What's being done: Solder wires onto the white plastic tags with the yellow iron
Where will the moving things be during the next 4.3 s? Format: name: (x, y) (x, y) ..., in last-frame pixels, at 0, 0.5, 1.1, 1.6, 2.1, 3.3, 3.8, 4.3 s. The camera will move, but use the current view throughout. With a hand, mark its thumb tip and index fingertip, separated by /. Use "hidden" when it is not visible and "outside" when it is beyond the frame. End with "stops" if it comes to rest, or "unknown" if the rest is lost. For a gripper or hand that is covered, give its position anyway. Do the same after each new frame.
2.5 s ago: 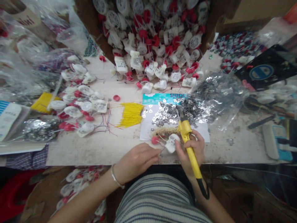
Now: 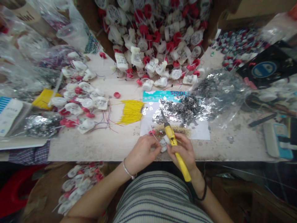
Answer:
yellow soldering iron: (176, 151) (185, 135) (193, 142) (198, 154) (170, 139) (192, 160) (201, 192) hidden
white plastic tag with red cap: (164, 144) (137, 138) hidden hidden hidden hidden hidden hidden
white plastic tag with red cap: (148, 84) (148, 84) (148, 84) (146, 81) (142, 142) (166, 144) stops
left hand: (161, 147)/(161, 150) (134, 148)/(132, 134) (118, 145)/(118, 139) (148, 85)/(145, 77) (151, 146)/(139, 145) (159, 151)/(160, 153) (161, 148)/(162, 152) (163, 148)/(162, 153)
right hand: (169, 147)/(168, 149) (179, 133)/(177, 134) (185, 136)/(186, 139) (189, 146)/(190, 150) (169, 139)/(166, 135) (185, 158)/(188, 154) (201, 198)/(195, 185) unknown

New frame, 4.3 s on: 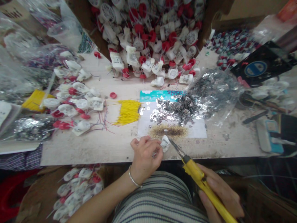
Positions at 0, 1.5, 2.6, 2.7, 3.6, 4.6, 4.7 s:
yellow soldering iron: hidden (200, 172) (196, 170) (196, 171) (180, 143) (169, 129) (176, 131)
white plastic tag with red cap: (165, 144) (168, 147) (167, 148) (166, 148) (162, 149) stops
left hand: (161, 147)/(160, 152) (163, 134)/(162, 139) (161, 134)/(159, 139) (160, 134)/(159, 139) (157, 137)/(155, 140) (136, 115)/(138, 116) (137, 115)/(139, 116)

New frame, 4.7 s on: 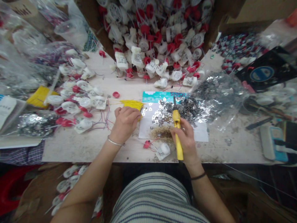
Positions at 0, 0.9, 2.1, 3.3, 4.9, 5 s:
yellow soldering iron: (178, 134) (204, 180) (174, 161) (175, 152) (188, 171) (176, 162)
white plastic tag with red cap: (163, 151) (163, 151) (160, 151) (161, 144) (158, 145) (158, 144)
left hand: (139, 115)/(141, 116) (173, 132)/(170, 135) (147, 132)/(150, 129) (157, 148)/(160, 148) (153, 151)/(155, 154) (153, 151)/(155, 154)
right hand: (174, 134)/(170, 130) (197, 175)/(198, 166) (168, 155)/(167, 158) (165, 148)/(167, 151) (178, 166)/(177, 164) (170, 156)/(167, 157)

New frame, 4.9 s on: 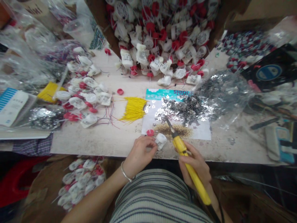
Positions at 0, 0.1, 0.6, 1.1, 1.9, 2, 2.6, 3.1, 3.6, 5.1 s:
yellow soldering iron: (189, 166) (178, 157) (181, 151) (188, 143) (193, 156) (194, 155) (196, 153) (171, 142) (184, 153) (205, 195)
white plastic tag with red cap: (161, 141) (160, 141) (165, 149) hidden hidden hidden hidden hidden hidden hidden
white plastic tag with red cap: (164, 81) (164, 81) (164, 81) (164, 81) (152, 66) (139, 60) (167, 134) (161, 136) (168, 141) (173, 138)
left hand: (156, 147)/(157, 150) (156, 147)/(157, 150) (163, 157)/(167, 141) (107, 159)/(108, 151) (158, 71)/(155, 63) (148, 60)/(144, 57) (177, 142)/(168, 132) (139, 141)/(140, 143) (165, 141)/(166, 142) (166, 142)/(166, 145)
right hand: (179, 162)/(179, 159) (172, 152)/(169, 152) (172, 146)/(174, 151) (178, 138)/(181, 143) (183, 149)/(185, 155) (184, 150)/(187, 154) (187, 146)/(189, 151) (167, 140)/(165, 141) (176, 150)/(179, 147) (200, 190)/(198, 179)

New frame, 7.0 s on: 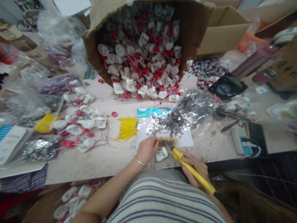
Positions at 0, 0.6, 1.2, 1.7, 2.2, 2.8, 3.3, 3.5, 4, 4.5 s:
yellow soldering iron: (189, 167) (188, 167) (170, 155) (169, 141) (188, 161) (191, 172) (188, 162) (179, 153) (170, 152) (174, 146)
white plastic tag with red cap: (161, 154) (161, 154) (159, 153) (160, 152) (160, 152) (160, 152) (160, 152) (160, 152) (160, 151) (161, 144)
left hand: (157, 142)/(157, 144) (157, 141)/(158, 144) (156, 144)/(156, 146) (136, 132)/(136, 132) (150, 135)/(152, 137) (163, 138)/(163, 142) (162, 139)/(161, 140) (159, 142)/(161, 145) (155, 140)/(156, 135) (160, 156)/(163, 156)
right hand: (184, 167)/(182, 158) (184, 166)/(180, 157) (164, 152)/(164, 153) (167, 140)/(162, 137) (183, 158)/(184, 150) (187, 169)/(184, 160) (182, 160)/(184, 150) (172, 148)/(172, 152) (163, 153)/(165, 153) (166, 143)/(170, 145)

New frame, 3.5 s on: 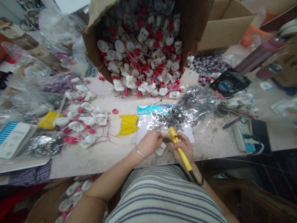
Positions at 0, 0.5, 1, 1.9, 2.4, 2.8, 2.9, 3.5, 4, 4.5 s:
yellow soldering iron: (180, 149) (171, 148) (175, 142) (181, 150) (195, 173) (191, 174) (190, 174) (193, 170) (170, 150) (185, 147)
white plastic tag with red cap: (161, 149) (160, 148) (161, 140) (159, 143) (158, 143) (158, 144) (158, 144) (158, 145) (158, 146) (83, 188)
left hand: (160, 139)/(161, 142) (156, 136)/(157, 132) (160, 152)/(163, 152) (156, 150)/(158, 150) (154, 151)/(155, 151) (153, 150)/(155, 151) (153, 150)/(156, 152) (153, 150)/(156, 153) (158, 153)/(157, 145) (94, 186)/(91, 182)
right hand: (172, 145)/(173, 148) (163, 149)/(165, 149) (166, 139)/(170, 141) (173, 148)/(175, 148) (189, 173)/(183, 163) (187, 173)/(177, 163) (187, 173)/(177, 165) (186, 166)/(184, 154) (163, 146)/(163, 149) (176, 142)/(178, 146)

